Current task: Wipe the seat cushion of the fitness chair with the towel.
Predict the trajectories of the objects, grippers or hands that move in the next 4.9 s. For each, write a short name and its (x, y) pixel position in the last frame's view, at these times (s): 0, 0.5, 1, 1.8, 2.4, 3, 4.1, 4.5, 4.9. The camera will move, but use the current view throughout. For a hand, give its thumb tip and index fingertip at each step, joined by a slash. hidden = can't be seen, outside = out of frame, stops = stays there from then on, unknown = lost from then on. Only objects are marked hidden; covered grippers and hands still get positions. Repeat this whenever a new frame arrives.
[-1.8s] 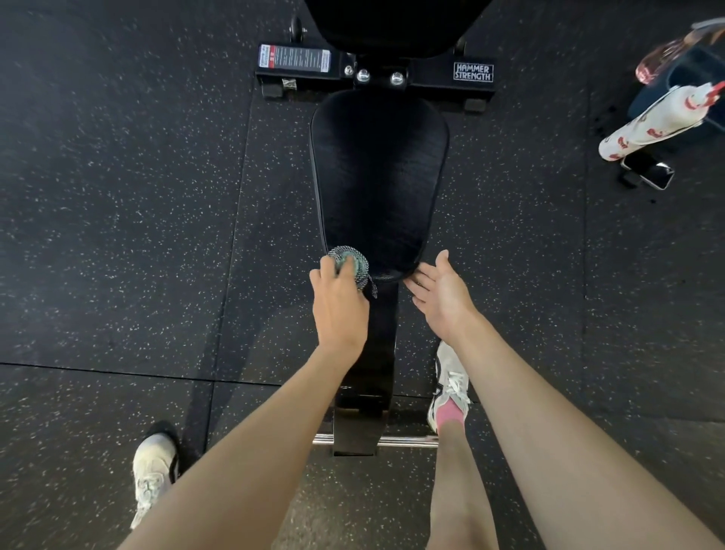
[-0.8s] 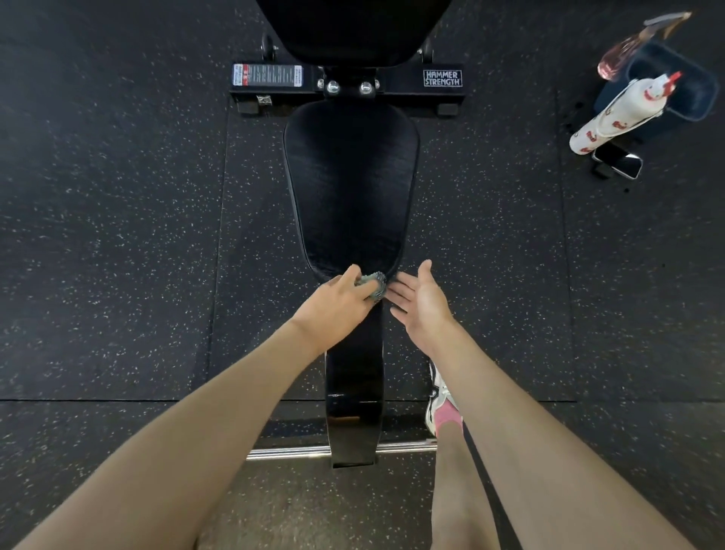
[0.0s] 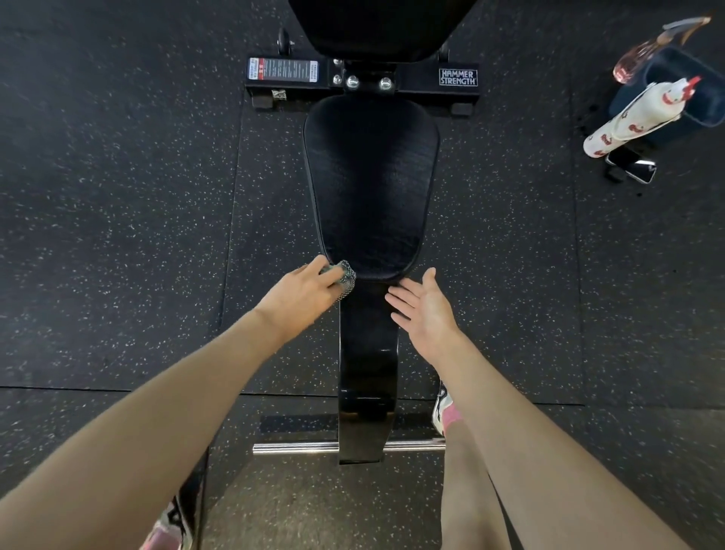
green and gray mesh towel: (341, 278) (356, 288) (378, 286) (348, 257) (366, 262) (351, 200) (323, 85) (363, 86) (423, 129)
left hand: (308, 304)/(339, 282) (324, 325)/(342, 306) (348, 322)/(367, 303) (318, 289)/(340, 260) (333, 279)/(362, 262) (331, 212)/(355, 200) (315, 96)/(322, 76) (356, 96)/(364, 84) (413, 139)/(428, 127)
right hand: (427, 268)/(396, 282) (424, 275)/(394, 286) (414, 275)/(389, 286) (419, 263)/(404, 276) (420, 243)/(424, 242) (408, 203)/(425, 196) (435, 158)/(445, 150) (437, 171)/(439, 157) (442, 179)/(441, 168)

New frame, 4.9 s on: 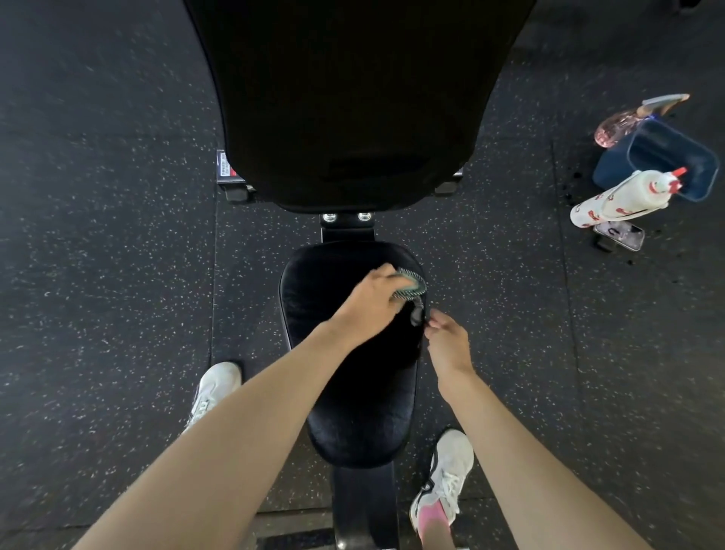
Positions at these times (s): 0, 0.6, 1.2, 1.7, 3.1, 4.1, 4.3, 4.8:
green and gray mesh towel: (408, 287) (385, 237) (437, 359) (345, 352) (291, 323) (245, 309) (253, 277) (276, 277)
left hand: (397, 300)/(412, 283) (377, 250)/(387, 228) (416, 362)/(446, 356) (319, 378)/(343, 343) (279, 321)/(283, 300) (244, 323)/(238, 296) (252, 288)/(246, 269) (257, 294)/(276, 276)
right hand: (432, 338)/(429, 313) (429, 343)/(425, 317) (445, 374)/(438, 374) (430, 388)/(421, 361) (294, 318)/(306, 323) (306, 299)/(305, 291) (304, 287)/(322, 252) (274, 304)/(306, 243)

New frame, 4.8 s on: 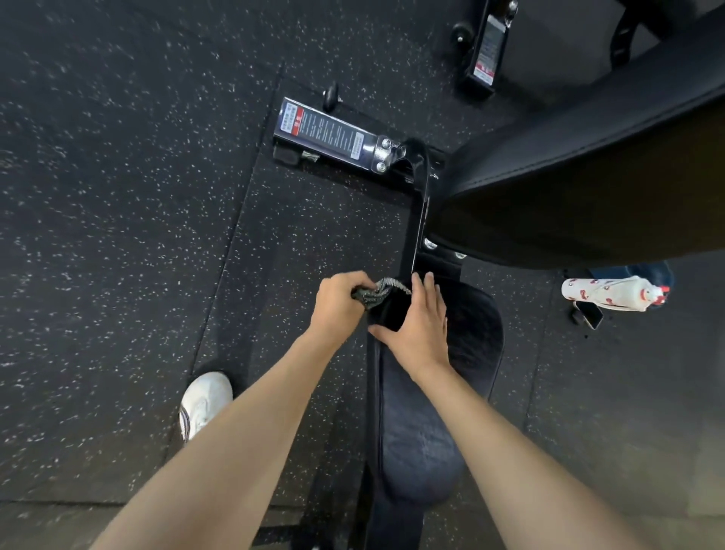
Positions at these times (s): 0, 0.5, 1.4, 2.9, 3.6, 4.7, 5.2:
green and gray mesh towel: (373, 294) (369, 273) (348, 353) (360, 407) (364, 391) (383, 395) (372, 384)
left hand: (345, 304)/(373, 293) (364, 285)/(368, 272) (331, 363)/(352, 354) (343, 429)/(362, 399) (346, 409)/(367, 388) (348, 415)/(380, 390) (353, 409)/(370, 370)
right hand: (371, 325)/(419, 271) (362, 356)/(412, 293) (401, 364)/(402, 306) (385, 379)/(397, 335) (393, 377)/(395, 335) (417, 389)/(404, 349) (413, 408)/(399, 370)

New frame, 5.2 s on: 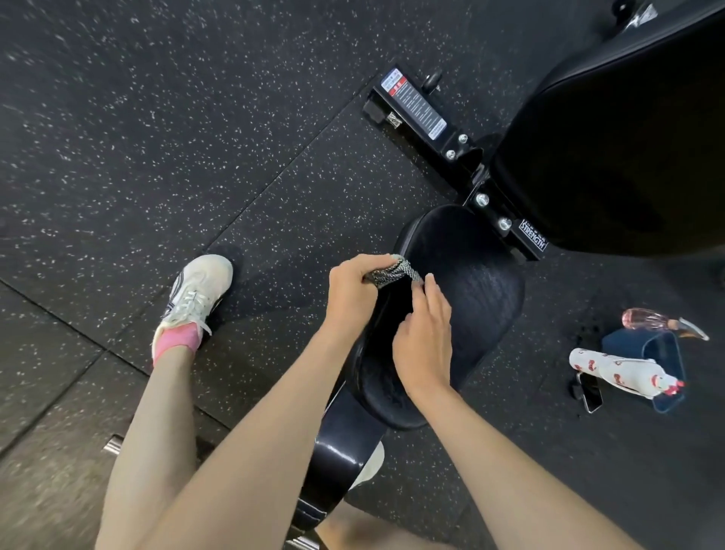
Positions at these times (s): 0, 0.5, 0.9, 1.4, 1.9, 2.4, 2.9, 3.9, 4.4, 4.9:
green and gray mesh towel: (387, 273) (352, 343) (368, 291) (339, 356) (370, 335) (349, 400) (343, 380) (381, 442) (377, 416) (493, 399)
left hand: (360, 290)/(391, 260) (326, 358)/(362, 338) (344, 314)/(374, 276) (312, 377)/(350, 346) (339, 364)/(367, 318) (329, 425)/(355, 384) (338, 412)/(334, 368) (377, 456)/(378, 437) (383, 440)/(375, 418) (495, 417)/(505, 387)
right hand: (414, 317)/(415, 279) (405, 335)/(408, 287) (400, 327)/(406, 292) (389, 344)/(401, 307) (407, 357)/(412, 318) (399, 378)/(402, 339) (404, 382)/(403, 338) (459, 413)/(461, 368) (450, 436)/(448, 398) (497, 407)/(490, 391)

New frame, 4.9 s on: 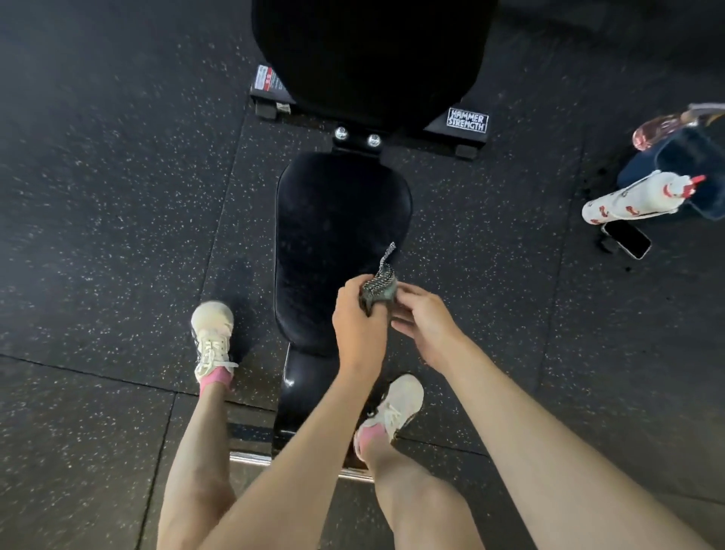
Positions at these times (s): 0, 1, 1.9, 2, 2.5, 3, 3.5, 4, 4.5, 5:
green and gray mesh towel: (378, 289) (432, 232) (455, 214) (455, 218) (461, 221) (469, 230) (466, 231) (456, 243) (467, 247) (455, 251)
left hand: (378, 302)/(375, 275) (399, 188)/(410, 169) (446, 208)/(453, 195) (445, 214)/(457, 201) (472, 182)/(474, 177) (452, 214)/(456, 209) (487, 250)/(443, 217) (430, 230)/(442, 230) (477, 247)/(481, 236) (450, 241)/(454, 220)
right hand: (392, 294)/(383, 285) (427, 236)/(438, 232) (462, 210)/(472, 201) (452, 204)/(477, 196) (476, 216)/(457, 221) (500, 239)/(481, 223) (461, 264)/(473, 217) (465, 276)/(477, 231) (488, 240)/(461, 222) (457, 251)/(450, 240)

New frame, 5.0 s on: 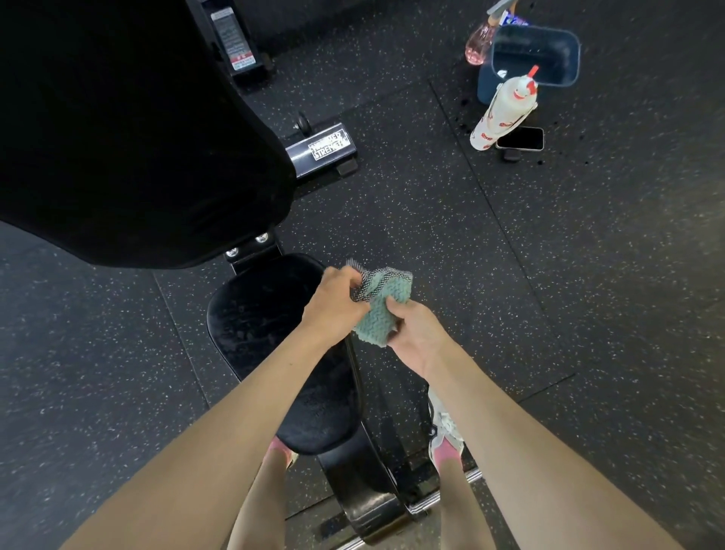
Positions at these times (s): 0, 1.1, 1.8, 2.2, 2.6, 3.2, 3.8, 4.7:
green and gray mesh towel: (379, 303) (366, 287) (294, 248) (312, 253) (307, 231) (341, 273) (338, 271) (355, 328)
left hand: (369, 301)/(362, 279) (309, 273)/(327, 257) (271, 257)/(279, 256) (273, 257)/(279, 257) (277, 267)/(280, 257) (272, 264)/(277, 250) (303, 279)/(299, 245) (321, 312)/(321, 273)
right hand: (381, 303)/(371, 294) (349, 283)/(366, 286) (317, 248)/(288, 245) (328, 264)/(303, 250) (327, 238)/(301, 227) (355, 286)/(334, 273) (355, 285)/(334, 267) (368, 344)/(351, 330)

